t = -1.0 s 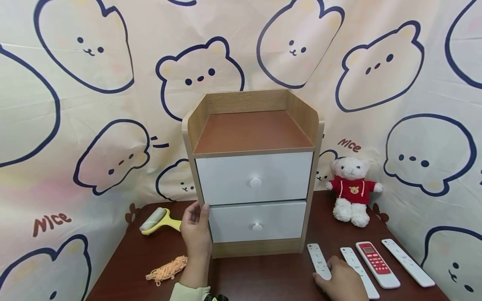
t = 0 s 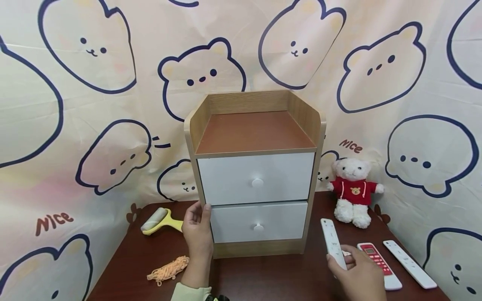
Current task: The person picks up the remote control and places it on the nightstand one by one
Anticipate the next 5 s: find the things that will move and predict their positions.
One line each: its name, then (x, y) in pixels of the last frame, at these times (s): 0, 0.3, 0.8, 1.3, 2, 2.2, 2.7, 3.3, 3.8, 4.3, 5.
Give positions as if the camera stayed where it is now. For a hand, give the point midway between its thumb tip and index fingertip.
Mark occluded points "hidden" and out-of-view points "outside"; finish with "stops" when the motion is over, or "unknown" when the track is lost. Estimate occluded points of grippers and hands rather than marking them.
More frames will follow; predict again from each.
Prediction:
white remote control: (334, 246) (331, 229) (300, 203) (256, 148) (219, 124) (215, 126) (209, 130) (209, 135) (212, 137) stops
right hand: (329, 252) (326, 237) (296, 213) (252, 156) (216, 131) (211, 134) (204, 135) (204, 137) (229, 147) (281, 216) (319, 246)

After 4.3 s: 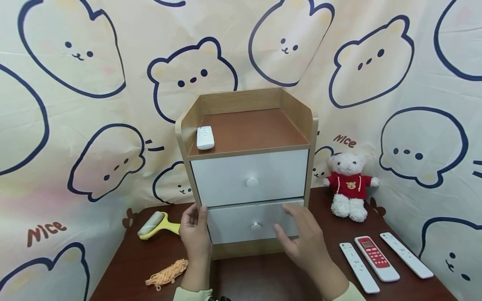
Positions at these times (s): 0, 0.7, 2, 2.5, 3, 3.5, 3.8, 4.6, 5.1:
white remote control: (359, 268) (359, 268) (358, 263) (357, 262) (342, 238) (305, 198) (271, 152) (227, 123) (223, 127)
right hand: (275, 214) (316, 242) (359, 270) (354, 272) (340, 249) (306, 208) (273, 164) (230, 134) (223, 136)

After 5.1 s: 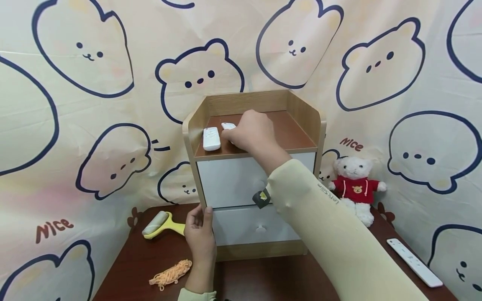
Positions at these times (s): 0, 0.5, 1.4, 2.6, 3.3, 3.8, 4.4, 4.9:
red and white remote control: (384, 262) (384, 262) (384, 262) (384, 262) (381, 262) (380, 261) (365, 250) (341, 219)
right hand: (229, 137) (228, 138) (289, 196) (375, 257) (385, 273) (383, 274) (365, 261) (342, 229)

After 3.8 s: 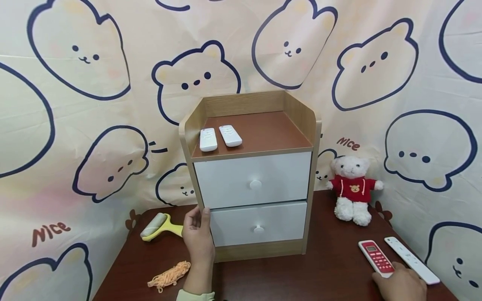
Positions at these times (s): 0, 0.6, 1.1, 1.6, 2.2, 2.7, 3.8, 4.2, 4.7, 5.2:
red and white remote control: (378, 260) (362, 249) (337, 218) (278, 138) (250, 122) (249, 127) (252, 130) stops
right hand: (382, 273) (363, 260) (339, 228) (279, 150) (251, 129) (250, 132) (260, 134) (291, 204) (326, 245) (377, 252)

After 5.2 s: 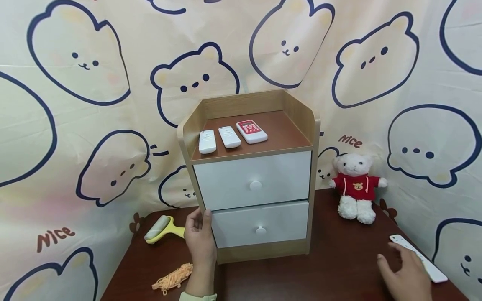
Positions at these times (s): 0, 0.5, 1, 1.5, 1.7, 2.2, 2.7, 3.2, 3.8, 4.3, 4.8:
long white remote control: (419, 258) (412, 257) (406, 257) (401, 258) (383, 247) (351, 202) (294, 130) (269, 121) (271, 122) (271, 126) hidden
right hand: (381, 250) (420, 271) unknown

